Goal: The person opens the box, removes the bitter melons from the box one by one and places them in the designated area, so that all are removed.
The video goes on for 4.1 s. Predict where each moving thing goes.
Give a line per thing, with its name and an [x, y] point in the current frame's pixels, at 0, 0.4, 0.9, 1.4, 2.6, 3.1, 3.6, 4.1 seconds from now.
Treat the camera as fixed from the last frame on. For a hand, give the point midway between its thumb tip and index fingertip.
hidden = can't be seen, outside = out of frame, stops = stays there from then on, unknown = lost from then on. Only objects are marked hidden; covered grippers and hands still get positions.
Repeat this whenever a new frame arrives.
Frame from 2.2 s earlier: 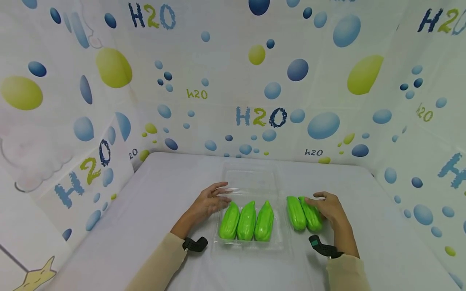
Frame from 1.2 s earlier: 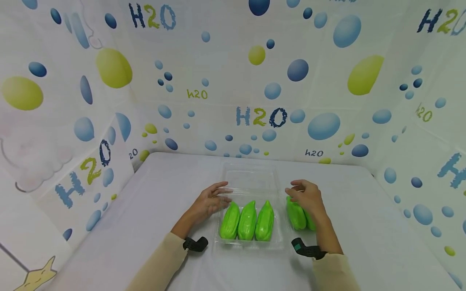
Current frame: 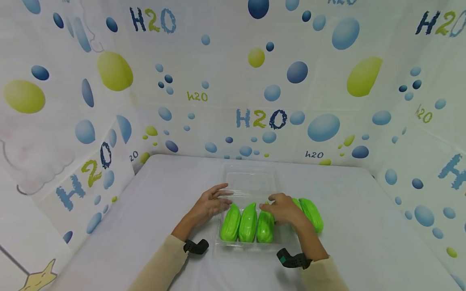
green bitter melon: [266, 225] [265, 225] [264, 224] [262, 224] [264, 218] [262, 203] [264, 200] [272, 196]
right hand: [259, 203] [260, 208] [257, 212] [254, 211] [252, 208] [249, 195] [251, 191] [260, 186]

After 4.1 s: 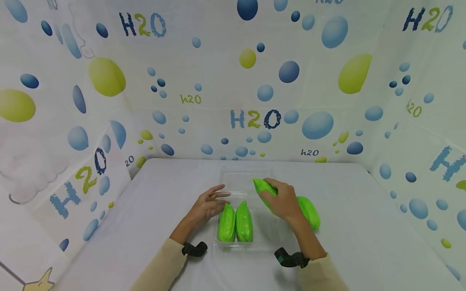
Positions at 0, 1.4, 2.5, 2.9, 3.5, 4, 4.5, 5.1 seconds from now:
green bitter melon: [268, 195] [309, 192] [321, 202] [320, 207] [321, 210] stops
right hand: [256, 186] [300, 180] [313, 191] [313, 196] [312, 198] [314, 196] [310, 186] [286, 182]

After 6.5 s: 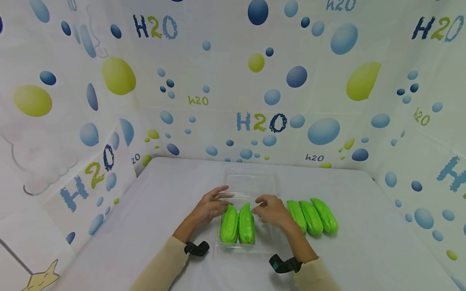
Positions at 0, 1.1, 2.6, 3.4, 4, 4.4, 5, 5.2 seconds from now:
green bitter melon: [247, 225] [244, 224] [253, 215] [259, 209] [265, 204] [274, 201] [295, 194] [303, 192]
right hand: [248, 206] [240, 213] [240, 203] [247, 196] [253, 191] [261, 187] [282, 182] [291, 181]

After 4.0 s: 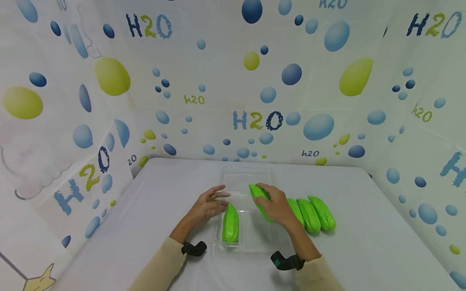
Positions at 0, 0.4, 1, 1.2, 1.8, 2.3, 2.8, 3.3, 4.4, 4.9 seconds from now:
green bitter melon: [262, 203] [271, 200] [292, 193] [300, 191] [319, 192] [331, 196] [334, 201] [335, 209] [337, 213] [338, 214]
right hand: [250, 190] [258, 186] [279, 181] [288, 180] [309, 182] [321, 183] [323, 189] [323, 196] [328, 199] [328, 201]

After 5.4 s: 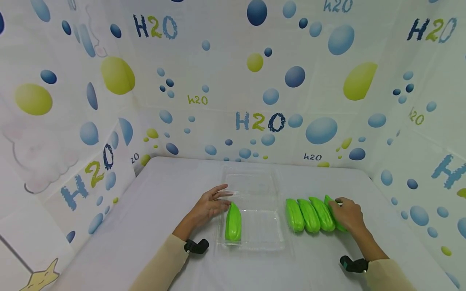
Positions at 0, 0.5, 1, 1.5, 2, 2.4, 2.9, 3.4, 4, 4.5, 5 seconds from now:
right hand: [328, 202] [330, 201] [321, 191] [296, 188] [279, 191] [265, 192] [244, 201] [230, 206] [225, 213] stops

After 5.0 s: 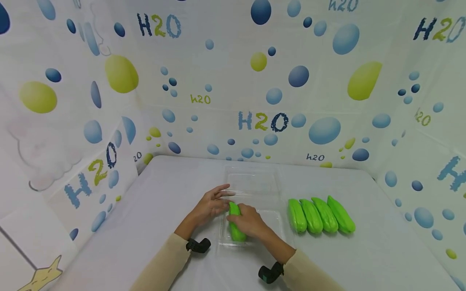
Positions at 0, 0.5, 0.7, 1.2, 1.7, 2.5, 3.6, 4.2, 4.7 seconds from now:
green bitter melon: [237, 222] [237, 222] [237, 222] [240, 220] [246, 213] [262, 202] [292, 188] [311, 188] [328, 188]
right hand: [225, 215] [227, 210] [228, 211] [230, 209] [238, 201] [254, 189] [285, 176] [305, 180] [322, 182]

